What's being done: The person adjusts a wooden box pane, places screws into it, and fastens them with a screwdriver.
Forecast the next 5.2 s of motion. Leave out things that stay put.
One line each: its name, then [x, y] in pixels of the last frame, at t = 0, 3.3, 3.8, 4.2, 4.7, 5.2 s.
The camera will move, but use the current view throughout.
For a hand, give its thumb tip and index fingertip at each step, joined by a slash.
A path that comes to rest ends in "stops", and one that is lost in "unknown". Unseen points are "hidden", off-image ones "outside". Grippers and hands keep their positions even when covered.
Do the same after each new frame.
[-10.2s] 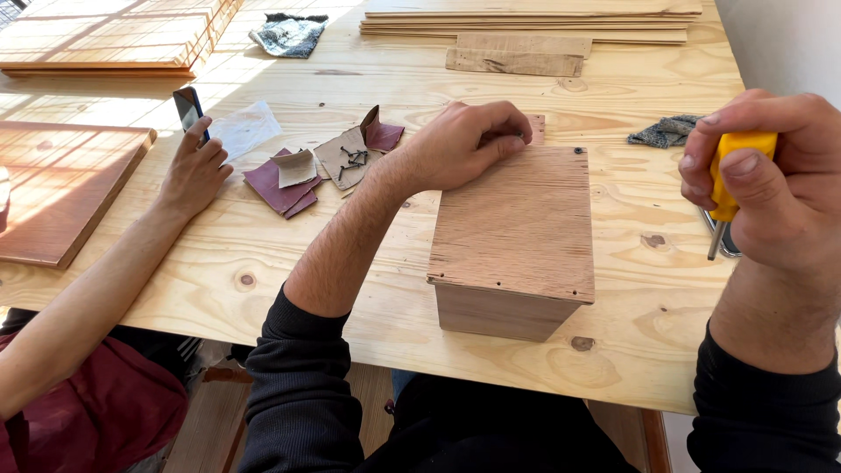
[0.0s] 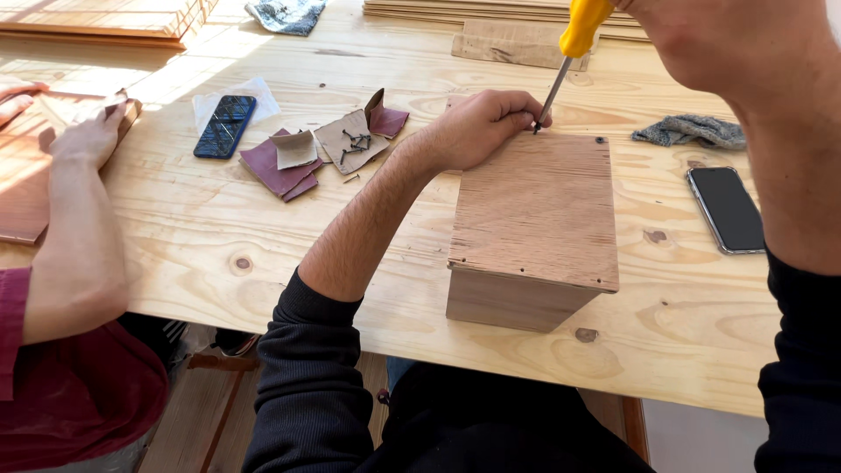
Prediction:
yellow-handled screwdriver: hidden hidden hidden [589, 25] outside outside
small dark screw: [536, 127] [532, 136] [531, 137] [535, 124] [543, 100] [557, 57]
left hand: [530, 119]/[545, 128] [525, 123]/[541, 135] [522, 122]/[542, 131] [652, 23]/[600, 14] outside outside

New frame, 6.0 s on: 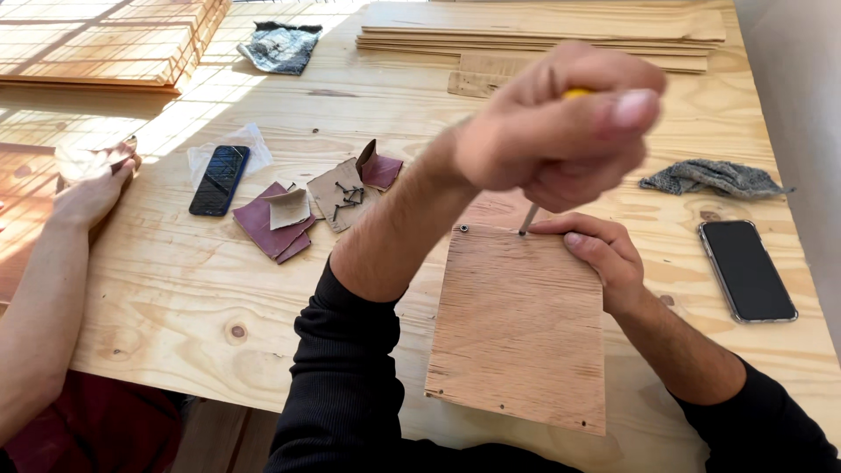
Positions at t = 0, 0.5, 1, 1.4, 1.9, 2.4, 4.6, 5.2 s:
yellow-handled screwdriver: [568, 112] [591, 141] [586, 165] [611, 86] [626, 47] hidden [527, 215] [594, 122]
left hand: [644, 86]/[589, 126] [685, 134]/[627, 141] [711, 83]/[638, 129] [699, 83]/[663, 80] [668, 48]/[614, 124] [651, 35]/[613, 122] [578, 79]/[544, 137] [678, 93]/[693, 98]
right hand: [572, 240]/[536, 231] [589, 244]/[592, 246] [571, 239]/[534, 228] [573, 238]/[569, 241] [567, 238]/[533, 230] [570, 239]/[542, 233] [569, 238]/[534, 228] [573, 237]/[561, 246]

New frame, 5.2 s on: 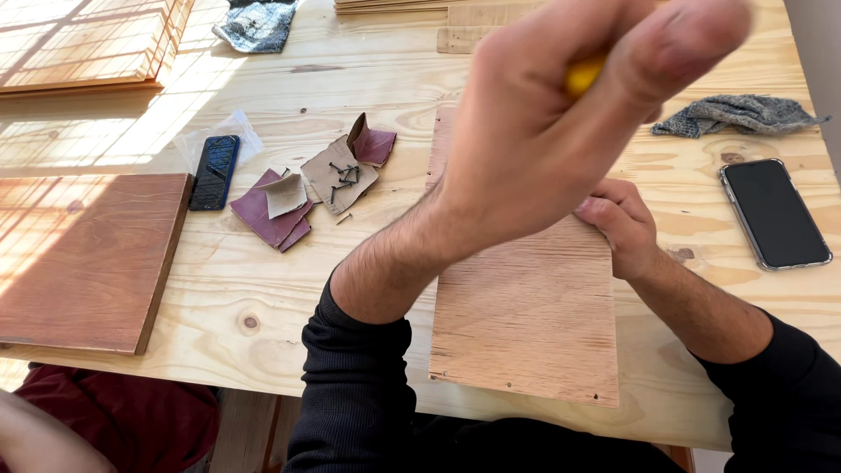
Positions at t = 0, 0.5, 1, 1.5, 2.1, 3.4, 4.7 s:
yellow-handled screwdriver: [586, 76] [525, 190] [503, 149] [599, 214] [721, 227] [696, 360] [694, 360]
plywood box: [524, 300] [524, 300] [524, 300] [524, 300] [524, 300] [540, 282] [532, 290]
left hand: [690, 27]/[710, 31] [700, 4]/[584, 116] [524, 37]/[485, 83] [624, 215]/[602, 226] [408, 346]/[395, 243] [471, 363]/[438, 316] [455, 355]/[459, 334]
right hand: [580, 202]/[568, 213] [574, 204]/[535, 200] [577, 204]/[535, 196] [616, 203]/[580, 109] [667, 287]/[656, 228] [641, 348]/[646, 341] [635, 359]/[640, 332]

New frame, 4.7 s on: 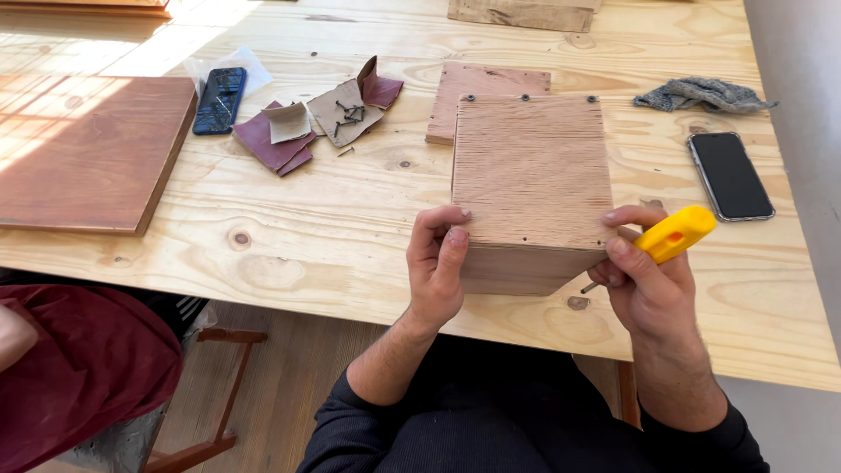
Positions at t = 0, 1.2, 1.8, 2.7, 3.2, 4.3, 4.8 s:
left hand: [459, 231]/[463, 216] [366, 124]/[364, 110] [334, 118]/[334, 120] [468, 217]/[462, 205] [466, 221]/[464, 216] [469, 224]/[480, 219] [478, 225]/[469, 217]

